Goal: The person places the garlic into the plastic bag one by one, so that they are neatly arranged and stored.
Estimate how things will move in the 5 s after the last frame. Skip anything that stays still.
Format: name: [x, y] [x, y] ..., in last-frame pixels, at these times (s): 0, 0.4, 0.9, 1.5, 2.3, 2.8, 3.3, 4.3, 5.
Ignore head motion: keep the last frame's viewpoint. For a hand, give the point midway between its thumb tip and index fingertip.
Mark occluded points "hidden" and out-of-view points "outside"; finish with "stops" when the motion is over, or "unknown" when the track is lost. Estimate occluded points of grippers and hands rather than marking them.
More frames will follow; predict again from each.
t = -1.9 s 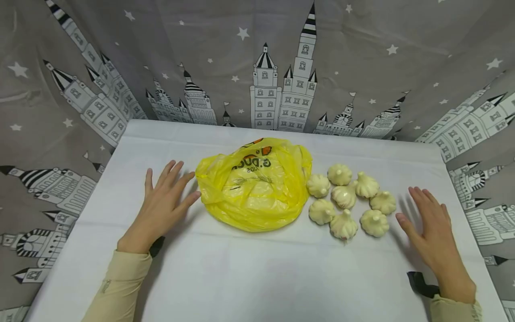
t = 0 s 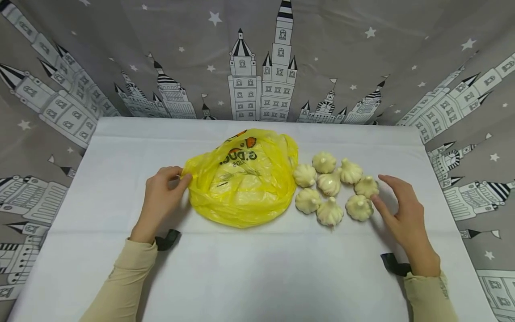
white garlic bulb: [359, 207] [357, 208] [356, 210] [362, 194] [338, 183] [311, 174] [284, 168] [233, 156] [225, 167]
right hand: [365, 186] [350, 204] [347, 205] [357, 189] [331, 176] [303, 168] [272, 164] [220, 150] [210, 160]

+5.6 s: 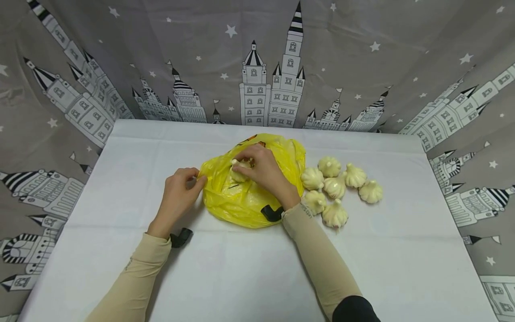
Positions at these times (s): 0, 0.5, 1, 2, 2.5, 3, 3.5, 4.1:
right hand: [224, 164] [226, 159] [229, 162] [281, 195] [316, 194] [328, 192] [328, 197] [325, 201]

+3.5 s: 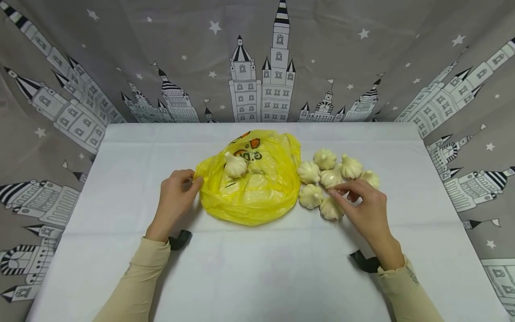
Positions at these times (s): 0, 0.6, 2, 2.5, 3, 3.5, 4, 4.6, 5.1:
white garlic bulb: [331, 208] [329, 209] [329, 209] [327, 209] [334, 192] [329, 185] [295, 177] [241, 172] [230, 176]
right hand: [323, 192] [321, 195] [320, 198] [320, 197] [329, 180] [323, 172] [286, 163] [230, 157] [217, 164]

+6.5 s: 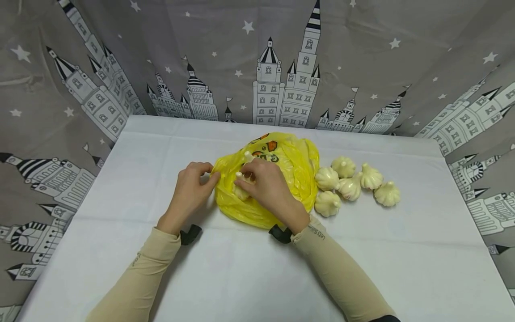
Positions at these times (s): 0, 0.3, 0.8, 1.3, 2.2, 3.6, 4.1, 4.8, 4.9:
right hand: [229, 179] [233, 178] [233, 181] [248, 190] [330, 189] [325, 203] [326, 202] [322, 205] [322, 205]

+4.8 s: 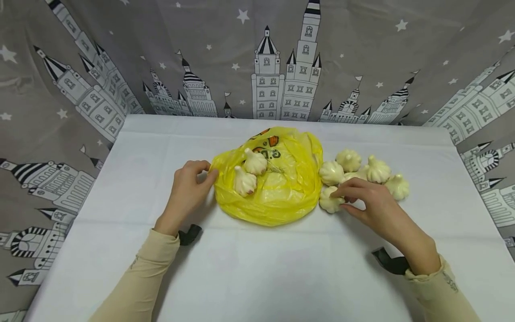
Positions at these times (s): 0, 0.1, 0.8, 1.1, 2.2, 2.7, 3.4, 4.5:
white garlic bulb: [331, 199] [331, 199] [330, 200] [332, 200] [323, 186] [289, 184] [269, 197] [270, 194]
right hand: [327, 202] [326, 202] [325, 202] [327, 200] [317, 180] [280, 172] [254, 187] [263, 181]

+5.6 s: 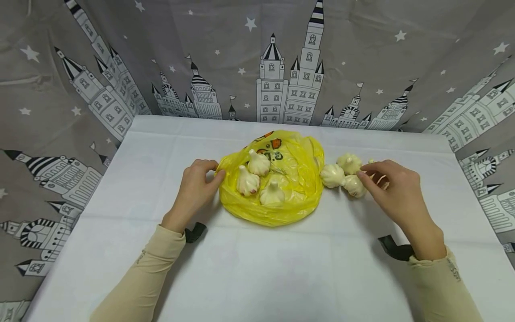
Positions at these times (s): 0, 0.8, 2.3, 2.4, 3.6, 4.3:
white garlic bulb: [396, 189] [396, 189] [408, 185] [408, 184] [346, 168] [305, 167]
right hand: [350, 173] [392, 173] [403, 177] [402, 176] [341, 157] [294, 157]

